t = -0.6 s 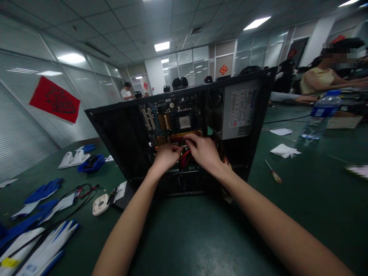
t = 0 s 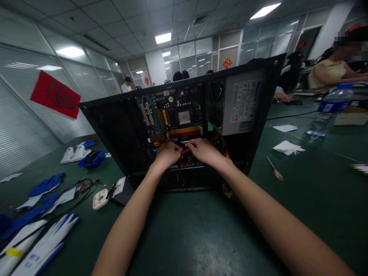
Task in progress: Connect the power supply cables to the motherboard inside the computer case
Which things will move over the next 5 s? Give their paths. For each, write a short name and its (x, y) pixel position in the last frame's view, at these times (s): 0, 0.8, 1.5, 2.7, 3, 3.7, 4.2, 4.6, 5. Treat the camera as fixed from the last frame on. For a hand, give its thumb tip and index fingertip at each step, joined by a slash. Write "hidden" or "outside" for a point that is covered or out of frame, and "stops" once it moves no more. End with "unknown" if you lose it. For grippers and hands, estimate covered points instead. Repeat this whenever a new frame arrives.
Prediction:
left hand: (181, 149)/(181, 156) (182, 149)/(183, 154) (188, 149)/(183, 158) (188, 151)/(183, 155) (186, 150)/(182, 153) (186, 152)/(182, 149) (180, 153)/(183, 150) (181, 156)/(186, 153) (185, 156)/(185, 160)
right hand: (188, 144)/(187, 150) (192, 143)/(189, 144) (194, 143)/(192, 142) (195, 146)/(194, 146) (195, 146)/(195, 146) (194, 143)/(195, 145) (182, 145)/(184, 149) (182, 148)/(183, 151) (189, 154)/(190, 156)

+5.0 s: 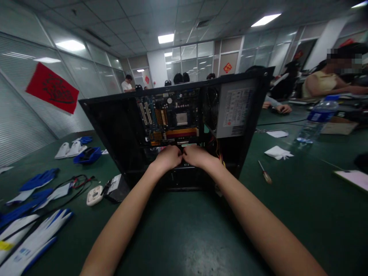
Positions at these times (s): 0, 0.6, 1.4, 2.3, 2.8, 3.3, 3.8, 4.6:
black ATX power connector with multicolored wires: (183, 154) (185, 152) (166, 141) (184, 130) (180, 133) stops
left hand: (181, 157)/(180, 160) (183, 150)/(183, 155) (146, 111)/(164, 132) (176, 130)/(178, 125) (172, 130)/(173, 122) (172, 130)/(175, 128) (177, 134)/(177, 119) (174, 135)/(180, 137)
right hand: (185, 155)/(186, 157) (186, 153)/(187, 155) (189, 114)/(185, 132) (179, 118)/(194, 137) (178, 122)/(191, 140) (176, 132)/(174, 132) (179, 124)/(179, 126) (177, 124)/(178, 126)

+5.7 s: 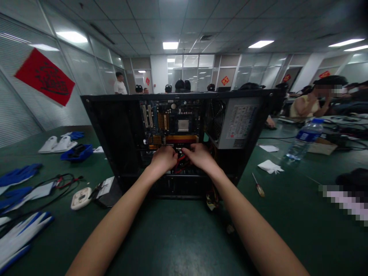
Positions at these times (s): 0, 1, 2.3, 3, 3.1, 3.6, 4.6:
right hand: (182, 150)/(186, 155) (185, 148)/(185, 154) (190, 155)/(189, 158) (189, 154)/(188, 157) stops

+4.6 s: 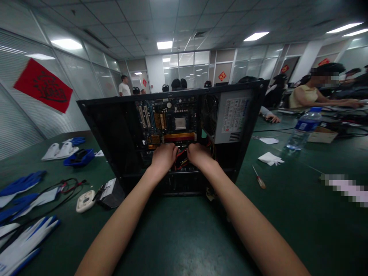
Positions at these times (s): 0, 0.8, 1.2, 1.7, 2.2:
right hand: (189, 149)/(190, 153) (190, 151)/(190, 154) (189, 151)/(190, 154) (188, 149)/(190, 153) (180, 149)/(181, 152)

